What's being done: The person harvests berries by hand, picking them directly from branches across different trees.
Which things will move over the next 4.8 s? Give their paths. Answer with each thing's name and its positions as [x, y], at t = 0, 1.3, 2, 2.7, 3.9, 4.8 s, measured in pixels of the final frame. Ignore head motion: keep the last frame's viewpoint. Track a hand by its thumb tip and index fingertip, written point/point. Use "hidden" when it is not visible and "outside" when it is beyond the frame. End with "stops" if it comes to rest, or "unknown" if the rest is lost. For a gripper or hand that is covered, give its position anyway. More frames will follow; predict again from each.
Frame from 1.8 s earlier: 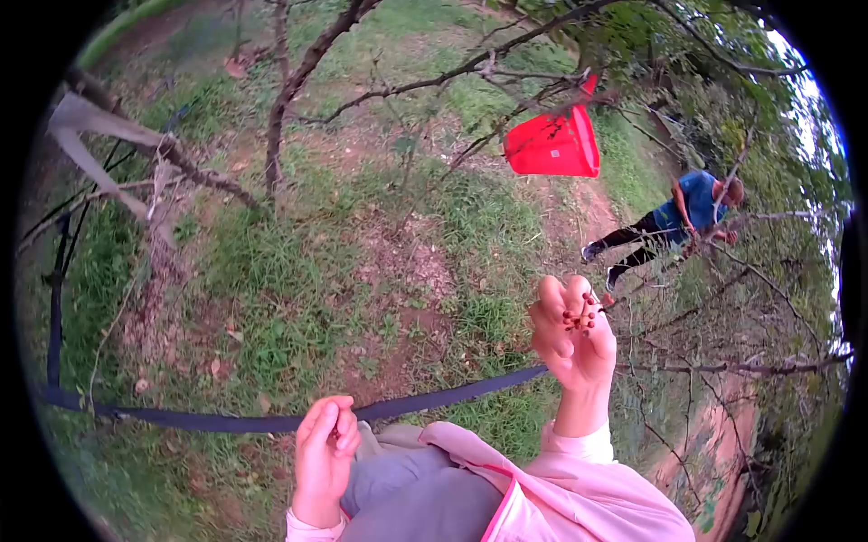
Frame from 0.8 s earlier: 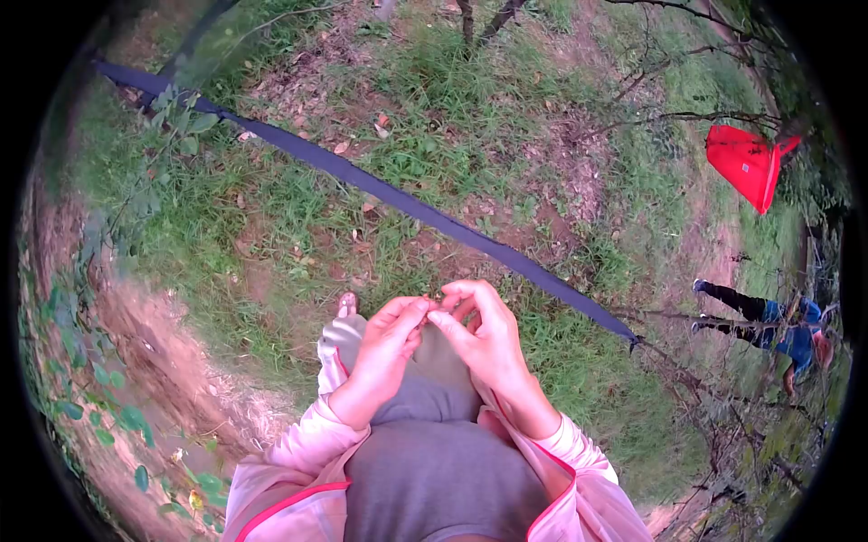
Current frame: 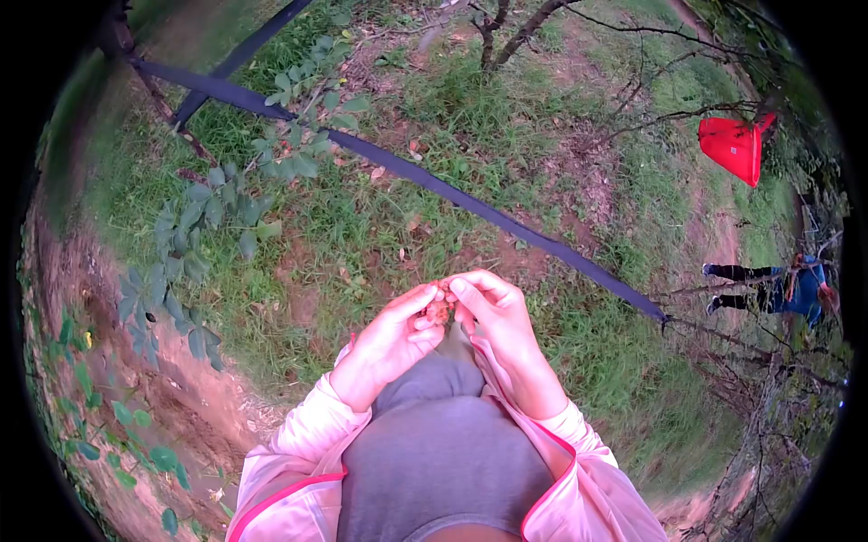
left hand: [428, 288]/[440, 292] [430, 279]/[443, 292] [455, 327]/[461, 331] [490, 351]/[486, 366] [518, 372]/[504, 384] [603, 311]/[604, 321]
right hand: [458, 285]/[447, 286] [448, 309]/[446, 313] [466, 321]/[462, 315] [491, 354]/[493, 351] [538, 371]/[543, 368] [649, 390]/[649, 389]

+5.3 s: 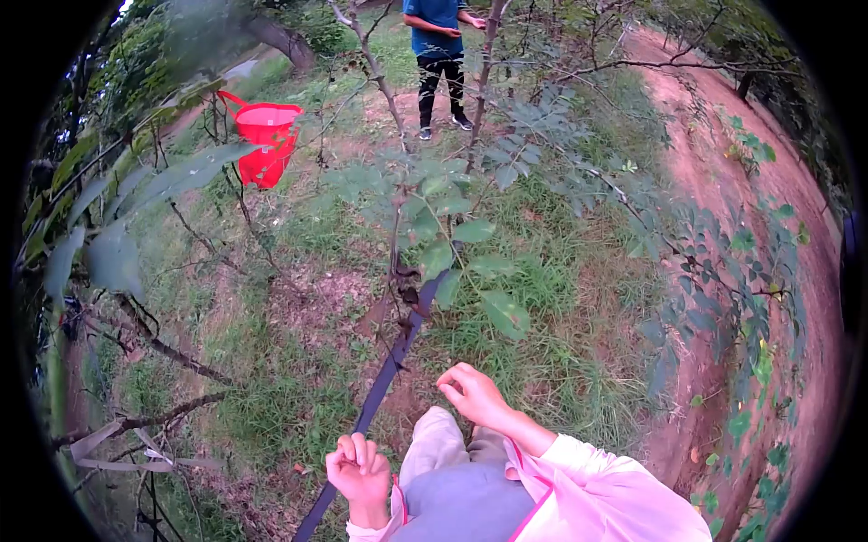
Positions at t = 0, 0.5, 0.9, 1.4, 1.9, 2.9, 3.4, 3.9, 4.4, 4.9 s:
left hand: [340, 446]/[349, 459] [325, 336]/[330, 357] [334, 318]/[342, 310] [344, 338]/[357, 345] [350, 365]/[358, 371] [338, 374]/[344, 381] [336, 379]/[342, 384] [332, 372]/[340, 379] [342, 368]/[349, 374] [367, 373]/[371, 379]
right hand: [444, 390]/[445, 385] [489, 271]/[481, 267] [427, 210]/[429, 204] [405, 275]/[398, 260] [432, 257]/[429, 252] [403, 221]/[398, 228] [400, 220]/[398, 226] [416, 233]/[415, 237] [471, 275]/[464, 270] [443, 238]/[439, 245]

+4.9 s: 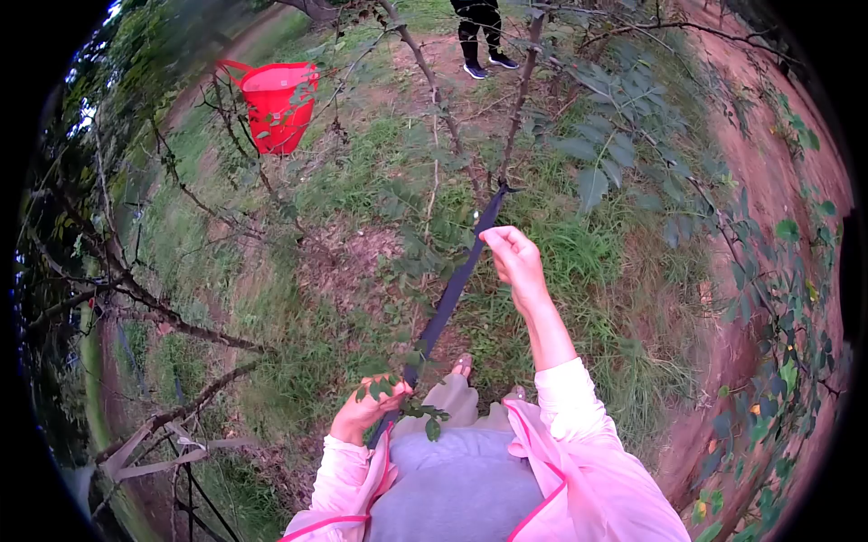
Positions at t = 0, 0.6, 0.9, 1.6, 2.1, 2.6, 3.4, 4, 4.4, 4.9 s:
left hand: [400, 387]/[404, 390] [455, 385]/[460, 390] [470, 385]/[471, 378] [471, 387]/[471, 381] [387, 386]/[393, 387] [408, 341]/[434, 337] [510, 516]/[521, 517] outside [705, 481]/[704, 496] [748, 435]/[750, 426]
right hand: [491, 235]/[485, 242] [440, 229]/[442, 221] [459, 229]/[465, 220] [445, 234]/[447, 228] [553, 336]/[549, 351] [593, 400]/[588, 400] [621, 491]/[613, 489] outside [738, 509]/[740, 507] [763, 444]/[761, 441]

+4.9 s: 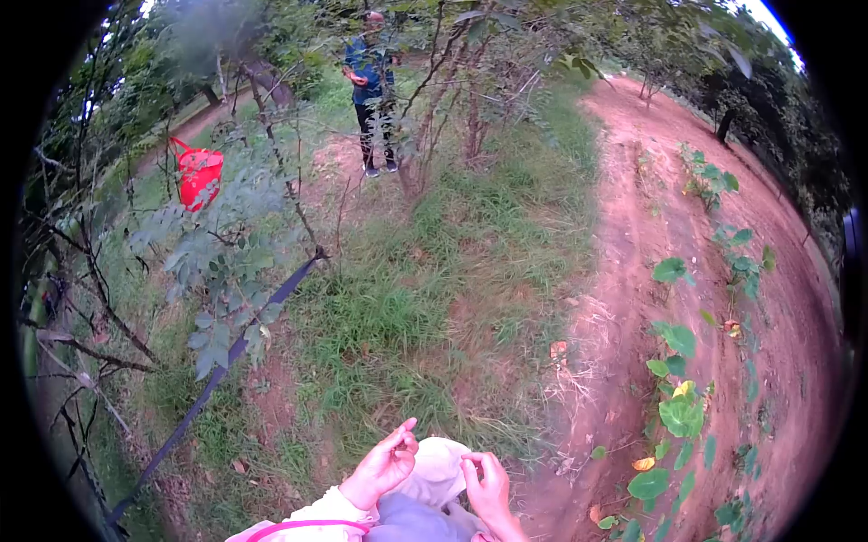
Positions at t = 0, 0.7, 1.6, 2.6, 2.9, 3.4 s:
left hand: [400, 428]/[411, 421] [346, 314]/[351, 326] [333, 323]/[342, 330] [341, 292]/[346, 303] [351, 285]/[354, 282] [360, 282]/[362, 274]
right hand: [469, 463]/[469, 459] [409, 229]/[407, 225] [342, 137]/[342, 132] [346, 149]/[342, 142] [347, 243]/[350, 239] [389, 183]/[391, 183]

